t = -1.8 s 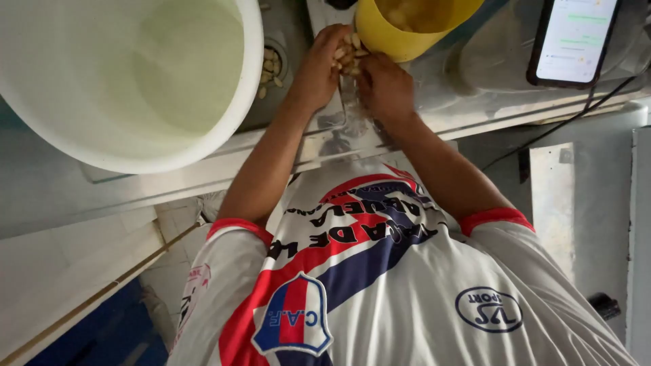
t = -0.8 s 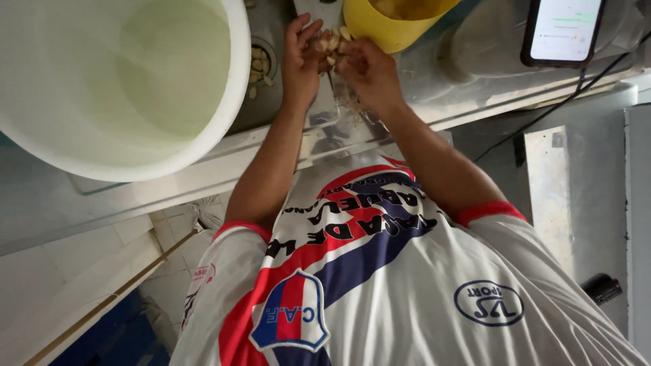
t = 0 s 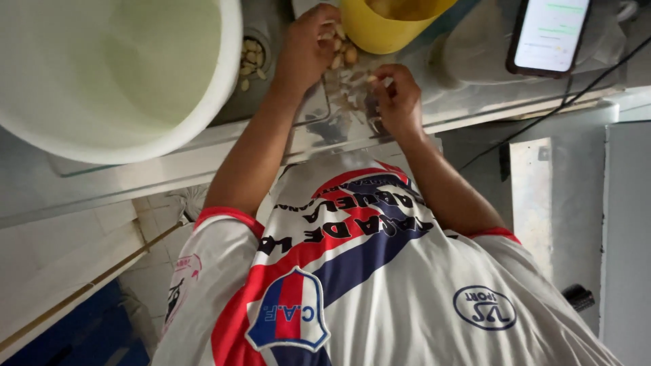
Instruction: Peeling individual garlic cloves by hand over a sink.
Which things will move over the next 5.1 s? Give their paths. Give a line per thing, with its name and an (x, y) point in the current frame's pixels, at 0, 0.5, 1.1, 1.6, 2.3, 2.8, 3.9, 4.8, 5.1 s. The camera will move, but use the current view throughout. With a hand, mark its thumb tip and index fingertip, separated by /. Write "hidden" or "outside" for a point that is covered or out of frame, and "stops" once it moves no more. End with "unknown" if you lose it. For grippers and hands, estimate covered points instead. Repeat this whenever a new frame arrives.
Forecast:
garlic clove: (372, 78) (364, 80) (357, 78) (355, 81) (351, 86) (362, 83) (368, 88) (357, 82) (359, 82)
left hand: (328, 34)/(342, 18) (349, 76)/(355, 64) (355, 81)/(353, 76) (352, 87)/(353, 76) (351, 90)/(351, 80) (361, 86)/(362, 79) (371, 90)/(369, 80) (352, 79)/(351, 74) (358, 86)/(361, 77)
right hand: (377, 81)/(377, 76) (367, 84)/(375, 81) (366, 86)/(369, 90) (354, 86)/(358, 83) (362, 84)/(364, 87) (366, 84)/(369, 82) (379, 92)/(378, 93) (361, 86)/(367, 86) (381, 90)/(375, 89)

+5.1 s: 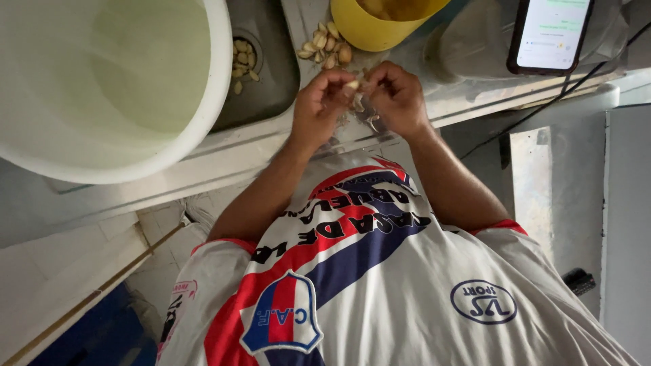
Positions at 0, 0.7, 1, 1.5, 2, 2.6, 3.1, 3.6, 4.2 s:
garlic clove: (352, 85) (371, 84) (367, 85) (362, 89) (350, 75) (354, 78) (359, 76) (360, 87) (357, 81)
left hand: (352, 90)/(355, 79) (339, 91)/(344, 84) (361, 91)/(362, 77) (364, 98)/(362, 85) (348, 85)/(350, 68) (354, 86)/(352, 73) (355, 85)/(354, 70) (359, 95)/(363, 79) (358, 88)/(357, 73)
right hand: (375, 90)/(369, 90) (376, 94)/(369, 75) (373, 88)/(377, 76) (373, 91)/(375, 91) (366, 87)/(369, 81) (368, 91)/(370, 91) (363, 83)/(367, 79) (370, 87)/(372, 90) (364, 83)/(365, 87)

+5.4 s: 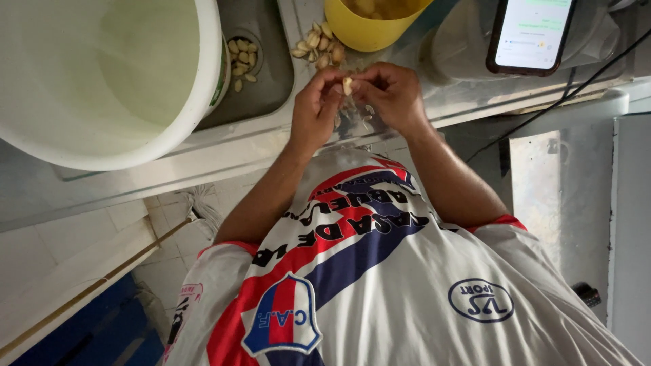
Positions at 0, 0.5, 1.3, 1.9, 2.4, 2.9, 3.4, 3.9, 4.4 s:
garlic clove: (347, 85) (334, 77) (339, 89) (322, 81) (318, 92) (293, 71) hidden hidden hidden
garlic clove: (299, 53) (299, 53) (299, 53) (299, 53) (299, 53) (299, 53) (298, 51) (296, 50) (336, 71)
left hand: (338, 86)/(347, 77) (332, 82)/(338, 64) (338, 93)/(338, 86) (312, 84)/(310, 71) (310, 89)/(314, 85) (287, 73)/(285, 64) (302, 52)/(306, 31) (300, 51)/(295, 40) (335, 82)/(324, 67)
right hand: (351, 84)/(354, 84) (363, 83)/(363, 82) (349, 91)/(349, 90) (344, 109)/(342, 112) (324, 92)/(325, 80) (338, 91)/(343, 93) (360, 100)/(355, 93) (356, 100)/(354, 88) (333, 78)/(337, 65)

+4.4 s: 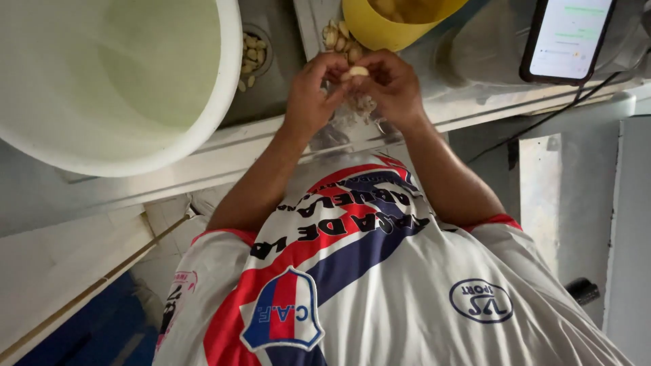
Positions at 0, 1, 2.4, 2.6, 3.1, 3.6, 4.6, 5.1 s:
garlic clove: (358, 71) (368, 80) (360, 80) (345, 72) (353, 89) (315, 93) (244, 102) (244, 102)
garlic clove: hidden hidden hidden hidden hidden hidden (363, 90) (351, 66)
left hand: (355, 82)/(345, 67) (363, 85)/(363, 76) (355, 82)/(354, 69) (339, 77)/(339, 54) (347, 90)/(350, 80) (291, 80)/(286, 60) (364, 95)/(361, 87) (346, 74)/(339, 54)
right hand: (354, 78)/(358, 65) (372, 85)/(376, 82) (374, 83)/(375, 84) (368, 81)/(379, 77) (360, 91)/(362, 94) (387, 100)/(367, 83) (375, 90)/(377, 91) (376, 98)/(380, 96)

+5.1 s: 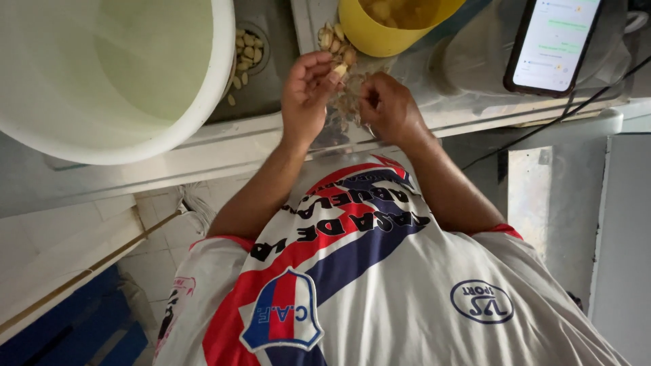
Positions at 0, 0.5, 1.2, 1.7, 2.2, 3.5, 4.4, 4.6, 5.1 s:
garlic clove: (341, 70) (351, 87) (357, 95) (350, 83) (353, 87) (354, 90) (350, 87) (350, 88) (333, 85)
left hand: (336, 78)/(330, 58) (347, 91)/(347, 77) (355, 96)/(359, 87) (345, 85)/(346, 75) (352, 99)/(352, 76) (350, 93)/(351, 83) (358, 98)/(350, 75) (350, 93)/(349, 79) (326, 87)/(327, 77)
right hand: (366, 103)/(369, 102) (360, 82)/(361, 85) (367, 89)/(364, 92) (350, 88)/(356, 78) (359, 80)/(365, 86) (367, 93)/(366, 93) (360, 86)/(363, 87) (357, 92)/(360, 93) (353, 93)/(362, 96)

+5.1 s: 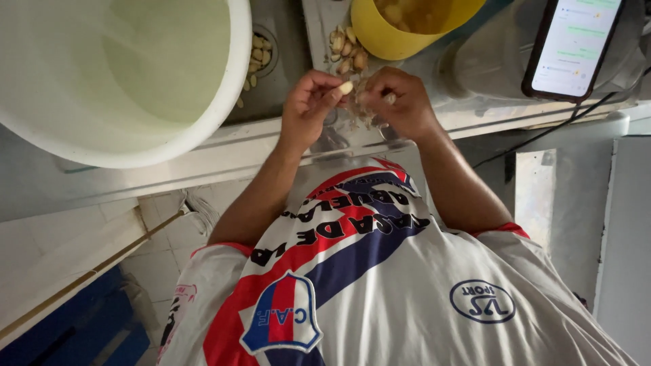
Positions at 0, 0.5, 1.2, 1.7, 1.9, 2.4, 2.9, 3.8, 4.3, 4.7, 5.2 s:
garlic clove: (346, 87) (351, 111) hidden hidden hidden hidden hidden hidden hidden hidden hidden
garlic clove: hidden hidden hidden (367, 97) (365, 98) (354, 77) (363, 90) (359, 98) (354, 79) (349, 85) (357, 90)
left hand: (339, 89)/(340, 80) (349, 115)/(349, 105) (344, 70)/(338, 65) (373, 102)/(364, 95) (365, 105)/(358, 94) (347, 77)/(351, 68) (362, 93)/(361, 80) (357, 100)/(358, 96) (348, 84)/(348, 66) (340, 86)/(347, 76) (354, 94)/(353, 86)
right hand: (365, 95)/(374, 98) (359, 111)/(360, 106) (375, 97)/(377, 95) (367, 100)/(367, 88) (363, 102)/(367, 89) (388, 94)/(383, 84) (366, 90)/(366, 89) (361, 101)/(363, 100) (362, 108)/(366, 110) (368, 90)/(360, 88) (361, 93)/(364, 92)

